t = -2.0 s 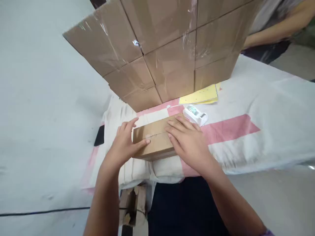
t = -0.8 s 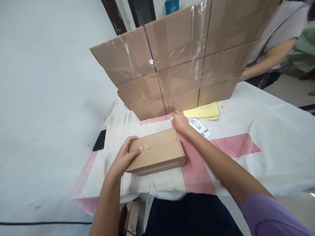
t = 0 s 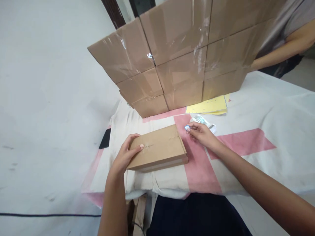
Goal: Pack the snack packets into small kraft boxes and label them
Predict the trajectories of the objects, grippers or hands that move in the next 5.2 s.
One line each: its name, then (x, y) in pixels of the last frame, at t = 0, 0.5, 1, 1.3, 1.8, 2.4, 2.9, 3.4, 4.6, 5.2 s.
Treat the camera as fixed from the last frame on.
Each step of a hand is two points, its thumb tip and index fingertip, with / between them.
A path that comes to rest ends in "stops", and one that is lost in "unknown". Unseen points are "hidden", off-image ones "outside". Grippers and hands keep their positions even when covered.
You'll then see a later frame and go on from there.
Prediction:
blue-edged white label sticker: (188, 128) (187, 132) (186, 142) (185, 142) (184, 143) (180, 143) (180, 142) (180, 143) (181, 143) hidden
right hand: (185, 128)/(187, 130) (184, 132)/(187, 133) (183, 143)/(185, 143) (182, 144)/(184, 144) (178, 143)/(185, 146) (180, 145)/(175, 135) (178, 141)/(176, 135) (181, 144)/(176, 135) (182, 147)/(175, 135) (184, 171)/(176, 131)

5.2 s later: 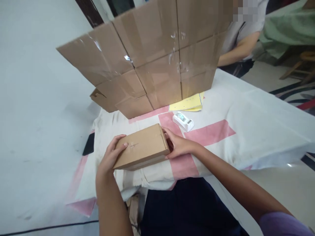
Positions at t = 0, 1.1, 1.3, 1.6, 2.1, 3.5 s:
small kraft box: (143, 147) (228, 92) (239, 85) (236, 85) (234, 87) (233, 85)
left hand: (127, 142)/(125, 137) (137, 151)/(136, 148) (139, 151)/(137, 149) (138, 152)/(137, 149) (215, 91)/(218, 84) (123, 133)/(123, 126)

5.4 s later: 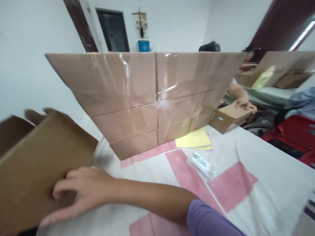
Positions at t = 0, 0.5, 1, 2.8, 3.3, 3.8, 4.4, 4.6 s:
small kraft box: (42, 167) outside (160, 232) outside outside outside outside outside
green and white snack packet: hidden hidden outside outside (190, 230) outside outside hidden
right hand: outside/(56, 199) outside outside outside/(211, 206) outside/(209, 199) outside/(212, 207) outside outside/(223, 234)

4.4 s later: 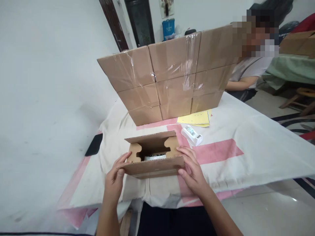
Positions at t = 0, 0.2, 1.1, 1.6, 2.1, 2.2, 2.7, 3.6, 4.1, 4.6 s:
left hand: (123, 166)/(131, 160) (127, 158)/(122, 145) (160, 163)/(155, 146) stops
right hand: (177, 168)/(174, 158) (177, 163)/(175, 153) (199, 128)/(196, 133) (192, 130)/(194, 133) (199, 133)/(199, 139) (199, 134)/(200, 139) (200, 135)/(202, 141) (199, 138)/(207, 137) stops

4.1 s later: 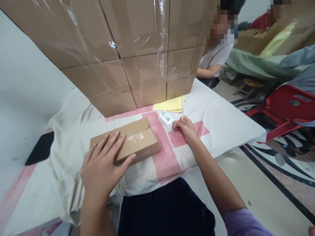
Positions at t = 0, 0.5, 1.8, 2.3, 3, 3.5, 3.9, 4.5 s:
piece of clear tape: (174, 124) (175, 124) (174, 155) (141, 193) (84, 149) (102, 142) (105, 142) (106, 141)
left hand: (131, 152)/(123, 134) (131, 152)/(124, 134) (126, 165)/(126, 157) (131, 195)/(136, 202) (84, 149)/(85, 154) (103, 141)/(101, 147) (107, 143)/(104, 146) (107, 139)/(106, 135)
right hand: (176, 124)/(182, 121) (175, 125)/(181, 122) (170, 154)/(180, 155) (151, 189)/(160, 193) (137, 131)/(131, 129) (136, 134)/(129, 127) stops

